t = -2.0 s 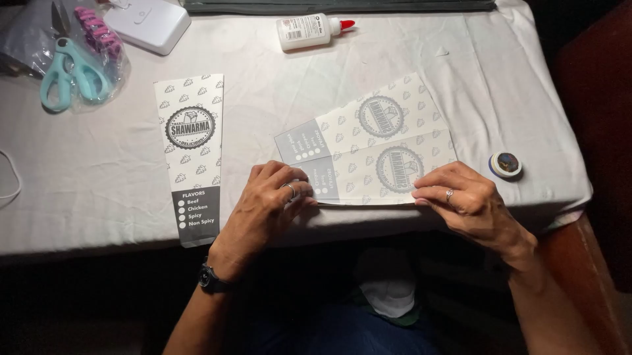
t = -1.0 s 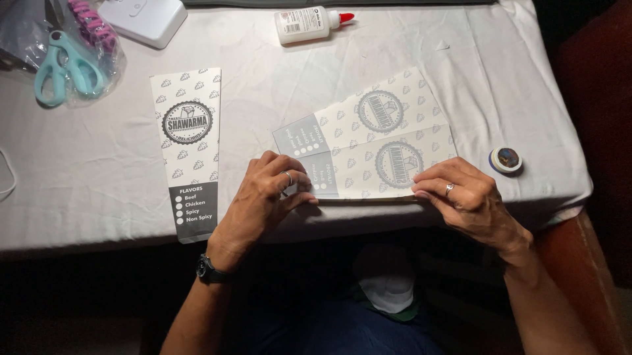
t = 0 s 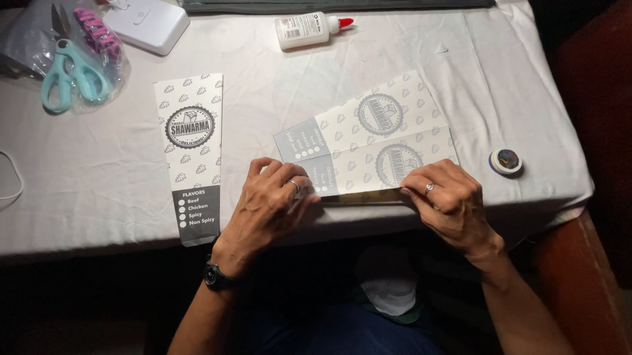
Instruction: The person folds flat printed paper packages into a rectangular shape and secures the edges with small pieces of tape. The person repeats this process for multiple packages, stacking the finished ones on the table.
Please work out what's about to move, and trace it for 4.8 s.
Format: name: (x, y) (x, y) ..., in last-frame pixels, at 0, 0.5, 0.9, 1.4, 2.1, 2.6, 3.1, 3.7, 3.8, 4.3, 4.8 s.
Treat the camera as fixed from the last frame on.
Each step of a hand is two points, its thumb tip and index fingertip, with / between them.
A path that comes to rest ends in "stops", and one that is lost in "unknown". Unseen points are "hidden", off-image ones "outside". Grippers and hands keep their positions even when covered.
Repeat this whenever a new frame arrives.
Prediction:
left hand: (316, 193)/(305, 191) (310, 186)/(309, 193) (315, 198)/(315, 200) (302, 191)/(305, 202) (302, 197)/(296, 199) (301, 190)/(291, 195) (298, 190)/(286, 184) (301, 191)/(296, 184) (302, 189)/(297, 189) (298, 190)/(285, 193) (317, 213)/(330, 193)
right hand: (402, 185)/(404, 189) (356, 195)/(358, 193) (350, 203)/(344, 196) (350, 193)/(346, 198) (345, 198)/(347, 198) (345, 195)/(343, 189) (346, 196)/(346, 190) (348, 196)/(349, 192) (347, 194)/(350, 191) (346, 198)/(348, 194) (378, 196)/(388, 195)

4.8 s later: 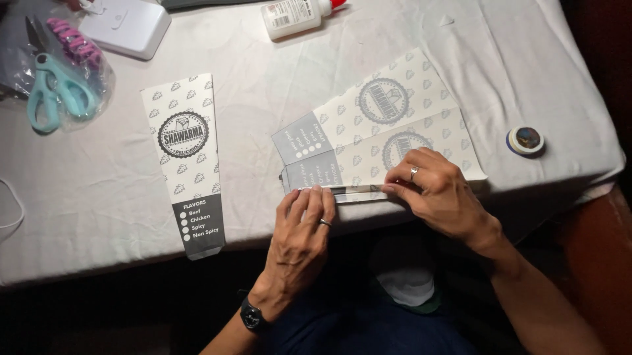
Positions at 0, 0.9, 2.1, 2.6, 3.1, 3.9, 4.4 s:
small round white and blue jar: (525, 141) (525, 141) (525, 141) hidden hidden (471, 186) (462, 183)
left hand: (317, 212)/(329, 190) (368, 248)/(391, 185) (337, 211)/(391, 182) (366, 212)/(390, 180) (372, 206)/(394, 176) (355, 224)/(389, 180) (354, 221)/(390, 182)
right hand: (381, 188)/(391, 185) (413, 184)/(419, 180) (434, 180)/(446, 177) unknown

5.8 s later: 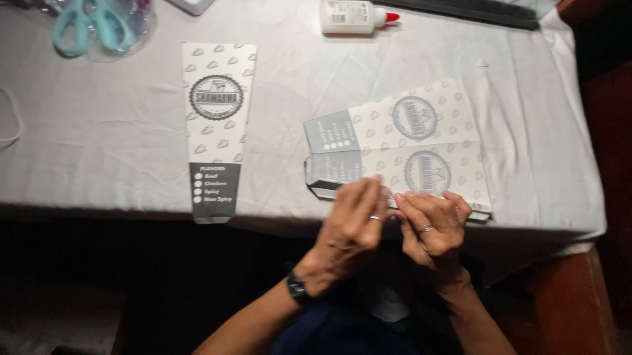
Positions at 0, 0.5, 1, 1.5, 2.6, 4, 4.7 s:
shawarma paper wrapper: (400, 148) (398, 150) (399, 147) (399, 148) (411, 107) (393, 151) (396, 157)
left hand: (394, 206)/(386, 191) (332, 185)/(330, 172) (302, 173)/(308, 158) (324, 192)/(317, 197) (381, 213)/(368, 186) (382, 200)/(359, 167) (331, 160)/(334, 163)
right hand: (393, 212)/(395, 201) (396, 211)/(398, 199) (396, 211)/(397, 201) (399, 201)/(400, 199) (408, 164)/(418, 171) (379, 174)/(381, 172) (403, 187)/(401, 188)

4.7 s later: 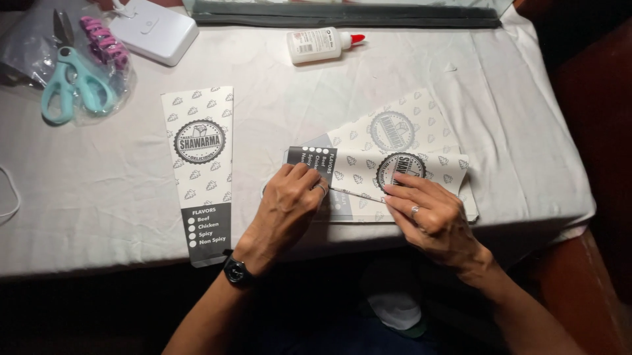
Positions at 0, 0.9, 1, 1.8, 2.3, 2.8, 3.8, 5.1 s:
small round white and blue jar: (271, 193) (271, 193) (271, 193) (271, 193) (271, 193) (345, 164) (305, 155) (293, 169)
left hand: (317, 184)/(320, 186) (324, 188)/(332, 192) (327, 184)/(332, 189) (349, 196)/(353, 198) (369, 217)/(372, 194) (361, 227)/(373, 202) (354, 226)/(367, 202) (354, 228)/(381, 203)
right hand: (388, 202)/(387, 203) (434, 203)/(435, 204) (439, 205)/(437, 205) (432, 211)/(432, 203) (318, 203)/(309, 187) (347, 179)/(336, 162) (312, 163)/(298, 152) (297, 174)/(285, 162)

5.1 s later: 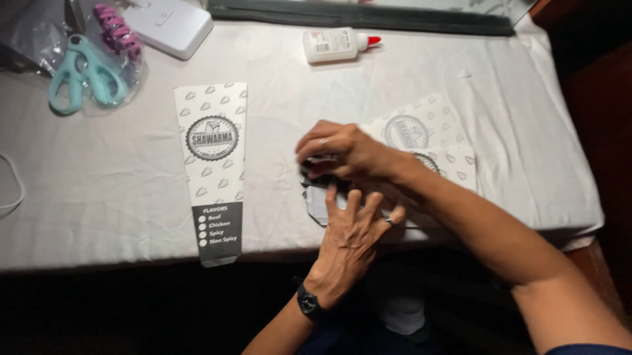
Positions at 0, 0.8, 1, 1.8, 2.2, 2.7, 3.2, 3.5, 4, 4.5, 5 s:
shawarma paper wrapper: (400, 182) (394, 176) (339, 94) (218, 152) stops
shawarma paper wrapper: (405, 138) (405, 138) (405, 138) (395, 162) stops
small round white and blue jar: (313, 169) (510, 156) stops
left hand: (369, 230)/(398, 206) (376, 176)/(414, 174) (272, 134)/(273, 110) (241, 182)/(204, 175) (338, 210)/(333, 190) (360, 218)/(357, 216) (360, 217)/(356, 214) (358, 212)/(354, 210) (353, 218)/(352, 215) (356, 204)/(352, 210) (332, 210)/(330, 215)
right hand: (315, 174)/(304, 161) (499, 165)/(512, 145) (500, 163)/(517, 142) (435, 218)/(437, 213) (437, 215)/(438, 212) (439, 213)/(439, 212) (437, 214)/(439, 212) (430, 221)/(431, 212) (386, 212)/(388, 214) (372, 211)/(374, 206) (376, 214)/(377, 216)

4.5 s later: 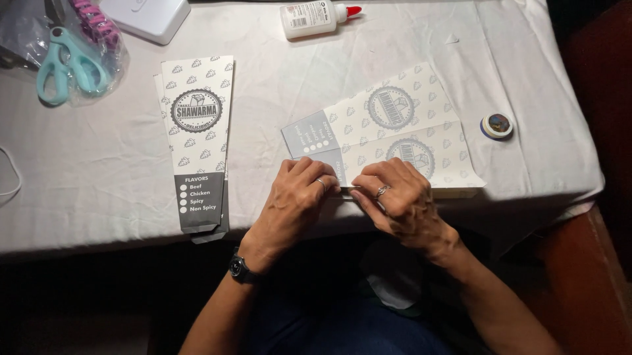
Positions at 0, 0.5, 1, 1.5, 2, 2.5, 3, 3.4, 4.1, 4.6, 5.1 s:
shawarma paper wrapper: (377, 140) (390, 133) (388, 127) (375, 110) (370, 101) (396, 113) (405, 120) (415, 120) (421, 126) (422, 129) (412, 133)
left hand: (337, 183)/(334, 190) (311, 190)/(310, 195) (315, 183)/(306, 189) (316, 181)/(306, 187) (314, 182)/(323, 175) (333, 203)/(350, 186) (369, 224)/(365, 185) (373, 234)/(373, 187) (363, 249)/(380, 187) (364, 246)/(378, 188) (360, 240)/(379, 187)
right hand: (353, 190)/(356, 185) (356, 193)/(358, 194) (354, 186)/(359, 189) (354, 185)/(353, 182) (352, 185)/(356, 184) (384, 190)/(391, 184) (380, 189)/(393, 184) (405, 188)/(412, 184) (429, 188)/(436, 184) (441, 189)/(456, 180) (484, 132)/(500, 121)

